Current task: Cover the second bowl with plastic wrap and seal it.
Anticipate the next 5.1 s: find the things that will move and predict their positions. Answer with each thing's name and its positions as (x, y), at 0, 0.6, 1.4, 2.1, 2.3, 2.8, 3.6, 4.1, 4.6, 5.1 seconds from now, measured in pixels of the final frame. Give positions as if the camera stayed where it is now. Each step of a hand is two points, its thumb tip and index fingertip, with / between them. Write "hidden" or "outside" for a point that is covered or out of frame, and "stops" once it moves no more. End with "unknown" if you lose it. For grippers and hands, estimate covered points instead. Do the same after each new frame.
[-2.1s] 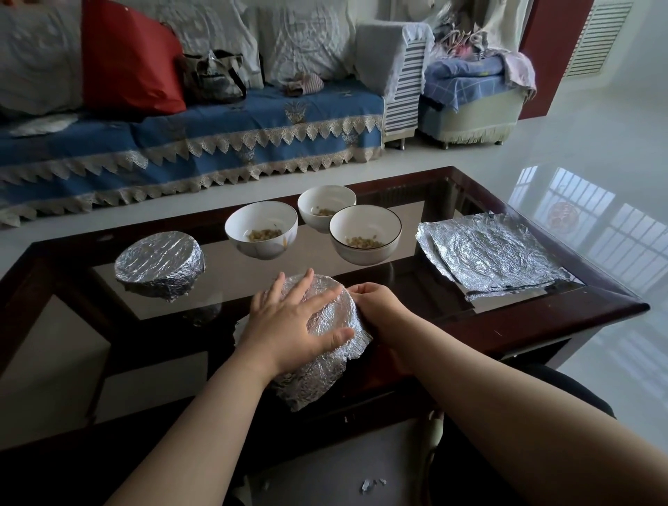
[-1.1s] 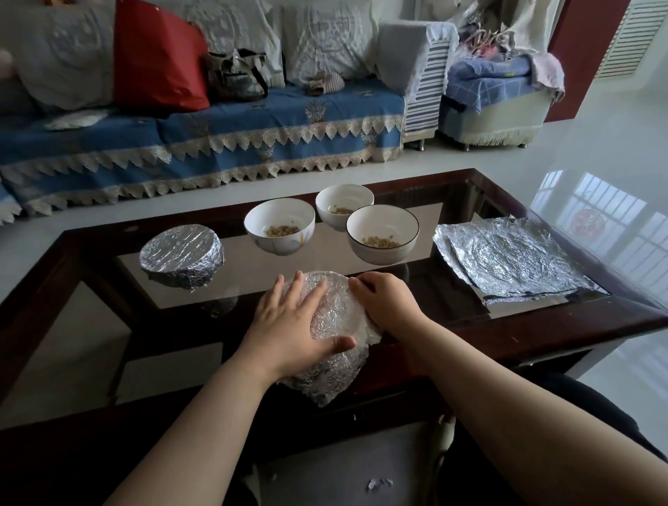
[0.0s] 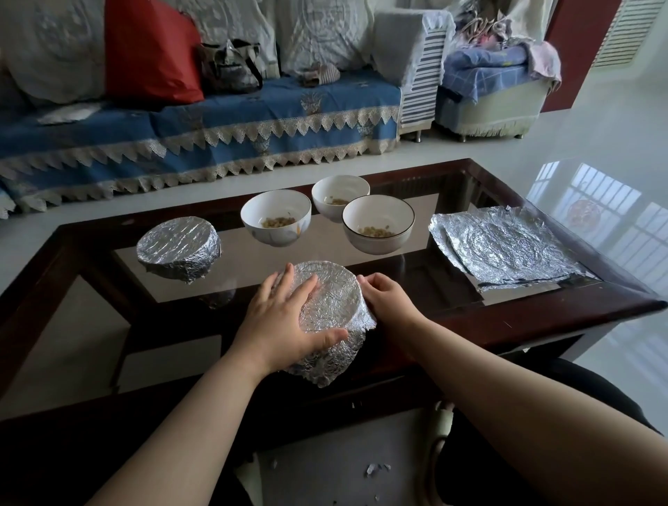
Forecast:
left hand: (343, 331)/(315, 269) (345, 330)/(314, 269) (344, 327)/(313, 270) (343, 328)/(313, 270) (345, 327)/(313, 270) (344, 324)/(312, 268) (344, 322)/(311, 269) (339, 309)/(300, 267) (343, 327)/(332, 269) (337, 297)/(313, 253)
right hand: (354, 275)/(356, 291) (349, 275)/(349, 293) (358, 286)/(357, 291) (357, 287)/(357, 297) (350, 284)/(351, 292) (348, 267)/(369, 298) (344, 275)/(353, 299) (340, 274)/(346, 289) (344, 265)/(348, 287) (359, 274)/(355, 289)

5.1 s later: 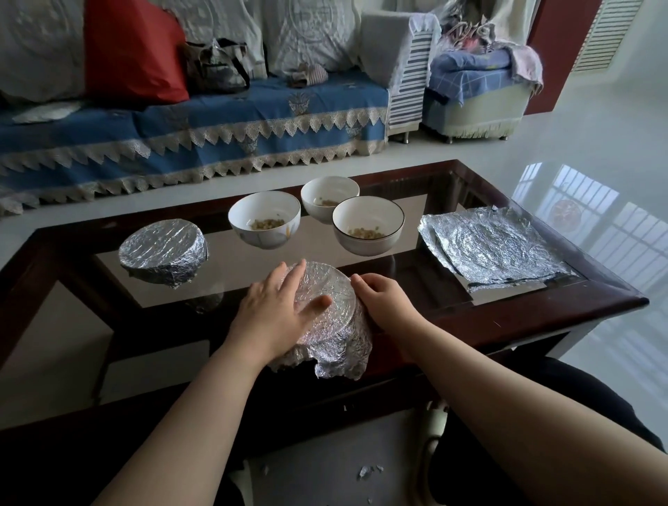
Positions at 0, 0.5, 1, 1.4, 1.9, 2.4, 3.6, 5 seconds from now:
left hand: (328, 300)/(303, 255) (336, 302)/(313, 260) (339, 302)/(312, 262) (341, 302)/(309, 263) (330, 288)/(297, 260) (323, 299)/(325, 271) (320, 299)/(323, 269) (320, 296)/(319, 268)
right hand: (350, 275)/(346, 291) (347, 278)/(349, 295) (344, 288)/(348, 293) (342, 290)/(341, 290) (340, 264)/(339, 275) (335, 277)/(332, 286) (338, 280)/(339, 292) (358, 297)/(343, 285)

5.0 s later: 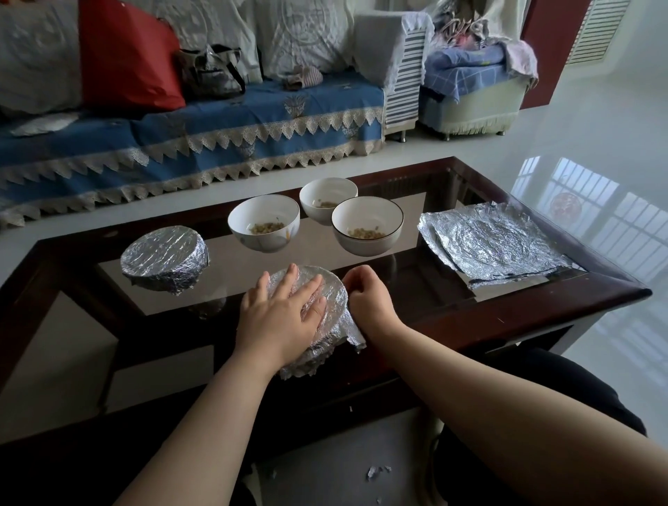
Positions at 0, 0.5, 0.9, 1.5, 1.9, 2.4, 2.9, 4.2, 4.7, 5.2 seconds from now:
left hand: (322, 297)/(319, 270) (320, 296)/(316, 269) (320, 296)/(316, 268) (321, 296)/(316, 269) (320, 297)/(316, 268) (320, 294)/(311, 266) (316, 292)/(299, 265) (333, 316)/(320, 273) stops
right hand: (359, 298)/(344, 286) (340, 285)/(340, 289) (340, 288)/(344, 301) (346, 288)/(342, 305) (342, 288)/(343, 309) (352, 277)/(341, 291) (333, 280)/(339, 283) (341, 288)/(339, 298) (333, 296)/(335, 300) (352, 277)/(343, 278)

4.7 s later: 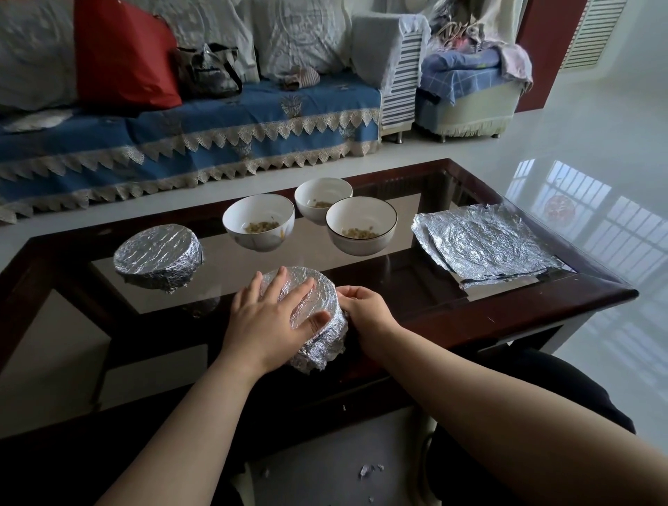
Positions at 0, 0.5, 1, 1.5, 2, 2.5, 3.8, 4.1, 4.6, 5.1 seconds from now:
left hand: (326, 314)/(313, 271) (327, 313)/(310, 270) (326, 309)/(307, 268) (301, 288)/(291, 267) (279, 294)/(268, 281) (277, 298)/(265, 287) (283, 299)/(257, 284) stops
right hand: (326, 295)/(328, 299) (345, 276)/(336, 278) (338, 288)/(339, 320) (318, 287)/(320, 292) (326, 278)/(320, 290) (323, 282)/(324, 293) (321, 290)/(315, 287) (322, 293)/(304, 288) (328, 295)/(318, 297) (328, 290)/(325, 296)

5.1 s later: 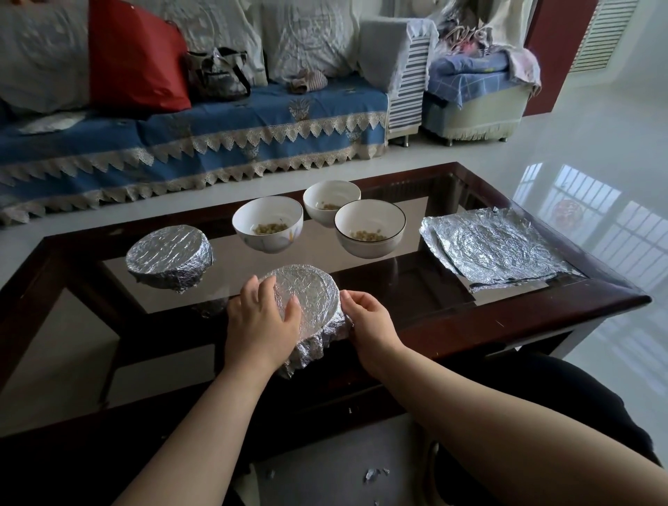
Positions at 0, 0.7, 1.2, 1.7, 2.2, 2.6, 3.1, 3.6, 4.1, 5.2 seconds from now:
foil-covered bowl: (299, 312) (295, 315) (292, 316) (291, 317) (288, 316) (288, 316) (283, 318) (283, 319) (282, 319) (295, 318)
left hand: (295, 300)/(271, 286) (334, 308)/(334, 270) (335, 306)/(332, 268) (335, 306)/(330, 269) (335, 305)/(329, 268) (335, 304)/(327, 268) (332, 305)/(321, 268) (332, 304)/(321, 268) (330, 302)/(320, 268) (322, 300)/(309, 275)
right hand: (337, 292)/(333, 298) (332, 287)/(328, 291) (334, 284)/(339, 302) (332, 287)/(329, 302) (333, 285)/(334, 295) (340, 282)/(336, 286) (338, 292)/(322, 296) (326, 305)/(326, 302) (346, 309)/(322, 303) (330, 288)/(323, 295)

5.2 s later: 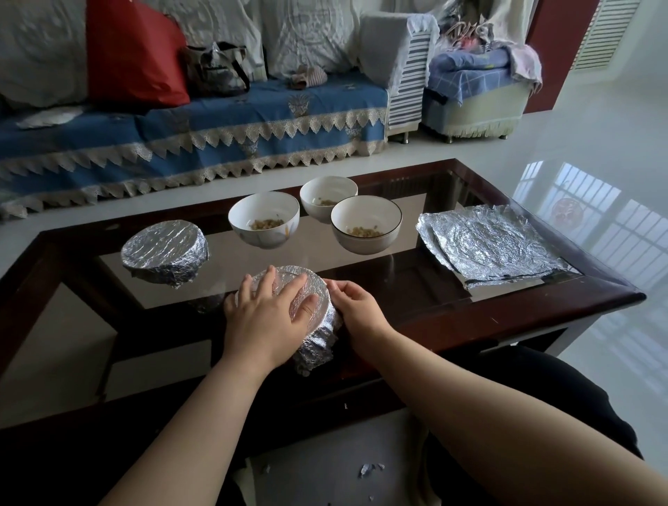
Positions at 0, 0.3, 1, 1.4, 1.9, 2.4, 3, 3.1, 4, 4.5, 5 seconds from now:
left hand: (316, 295)/(304, 270) (314, 299)/(304, 270) (316, 298)/(302, 270) (316, 297)/(302, 270) (315, 291)/(300, 270) (297, 286)/(283, 264) (294, 284)/(277, 275) stops
right hand: (324, 284)/(317, 291) (325, 283)/(323, 298) (320, 289)/(322, 291) (320, 288)/(321, 287) (329, 279)/(308, 292) (320, 277)/(315, 283) (324, 284)/(326, 284) (326, 284)/(326, 289) (325, 284)/(331, 264) (326, 287)/(314, 274) (318, 290)/(317, 290)

